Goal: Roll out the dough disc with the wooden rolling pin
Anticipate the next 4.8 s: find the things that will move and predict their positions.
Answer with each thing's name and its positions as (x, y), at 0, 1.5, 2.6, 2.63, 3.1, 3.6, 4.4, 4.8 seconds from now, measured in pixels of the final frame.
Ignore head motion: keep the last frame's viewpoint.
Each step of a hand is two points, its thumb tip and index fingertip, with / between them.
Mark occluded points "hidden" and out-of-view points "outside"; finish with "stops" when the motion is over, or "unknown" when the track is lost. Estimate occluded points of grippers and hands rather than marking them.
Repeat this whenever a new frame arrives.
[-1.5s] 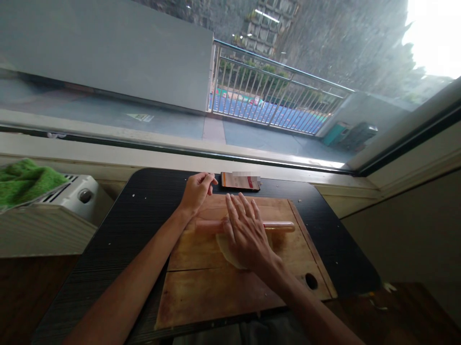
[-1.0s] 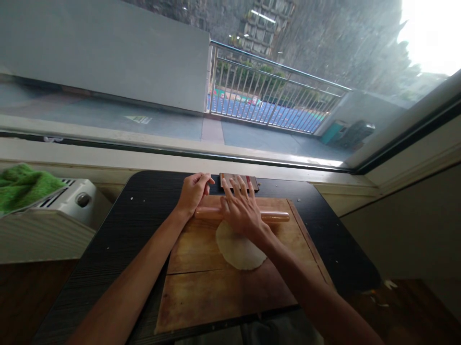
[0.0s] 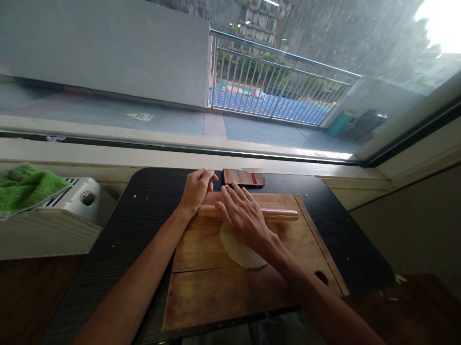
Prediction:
wooden rolling pin: (249, 213) (249, 248) (241, 235) (242, 232) (246, 248) (244, 250) (245, 247) (247, 265)
right hand: (217, 202)/(220, 188) (257, 241)/(253, 216) (244, 219)/(244, 199) (243, 216)/(243, 196) (247, 237)/(250, 212) (247, 235)/(249, 206) (241, 223)/(242, 198) (249, 243)/(250, 213)

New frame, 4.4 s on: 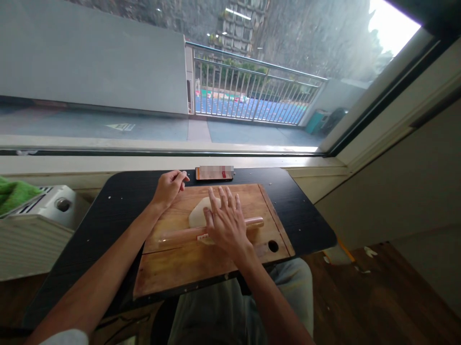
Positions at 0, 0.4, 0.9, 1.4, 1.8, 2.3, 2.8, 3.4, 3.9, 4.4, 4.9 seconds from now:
wooden rolling pin: (212, 230) (212, 244) (212, 227) (213, 238) (213, 225) (213, 237) (215, 218) (215, 228) (217, 214) (216, 225) (215, 211)
right hand: (208, 210)/(210, 190) (214, 226)/(215, 202) (209, 202)/(212, 184) (213, 223)/(212, 202) (211, 203)/(211, 186) (212, 221)/(211, 201) (213, 193)/(216, 179) (211, 211)/(213, 193) (216, 192)/(216, 182) (208, 208)/(210, 192) (210, 186)/(210, 175)

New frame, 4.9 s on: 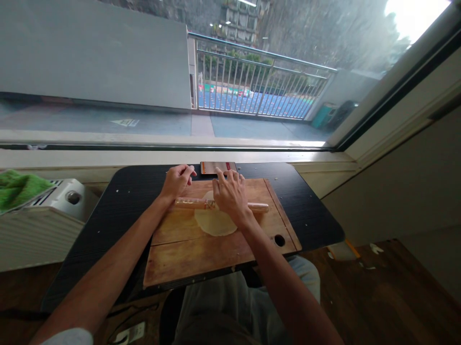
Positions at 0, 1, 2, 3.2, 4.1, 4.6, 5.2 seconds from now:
right hand: (216, 179)/(216, 169) (219, 182)/(216, 179) (216, 190)/(214, 177) (217, 186)/(215, 176) (217, 189)/(216, 177) (218, 190)/(215, 177) (218, 184)/(216, 174)

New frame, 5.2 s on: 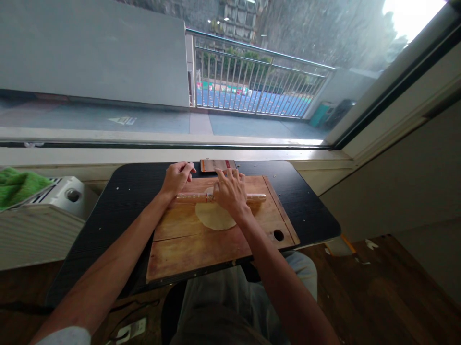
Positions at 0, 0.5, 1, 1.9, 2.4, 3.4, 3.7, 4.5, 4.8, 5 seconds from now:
wooden rolling pin: (220, 197) (219, 195) (221, 207) (220, 200) (222, 204) (222, 207) (223, 211) (221, 205) stops
right hand: (218, 181)/(216, 171) (219, 176)/(215, 169) (217, 194)/(217, 183) (218, 186)/(217, 178) (215, 189)/(218, 179) (211, 195)/(213, 193) (211, 203)/(212, 201) (208, 191)/(209, 186) (207, 192)/(207, 190) (207, 192)/(206, 192)

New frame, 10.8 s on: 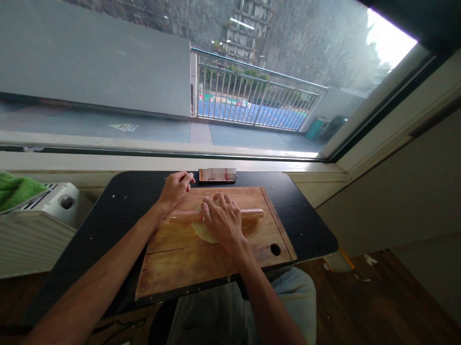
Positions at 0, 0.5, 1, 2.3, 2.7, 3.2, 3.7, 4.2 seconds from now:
right hand: (203, 204)/(204, 204) (202, 205)/(202, 206) (203, 204)/(205, 204) (200, 216)/(207, 206) (206, 200)/(209, 186) (211, 192)/(215, 182) (211, 190)/(217, 178) (203, 200)/(211, 186)

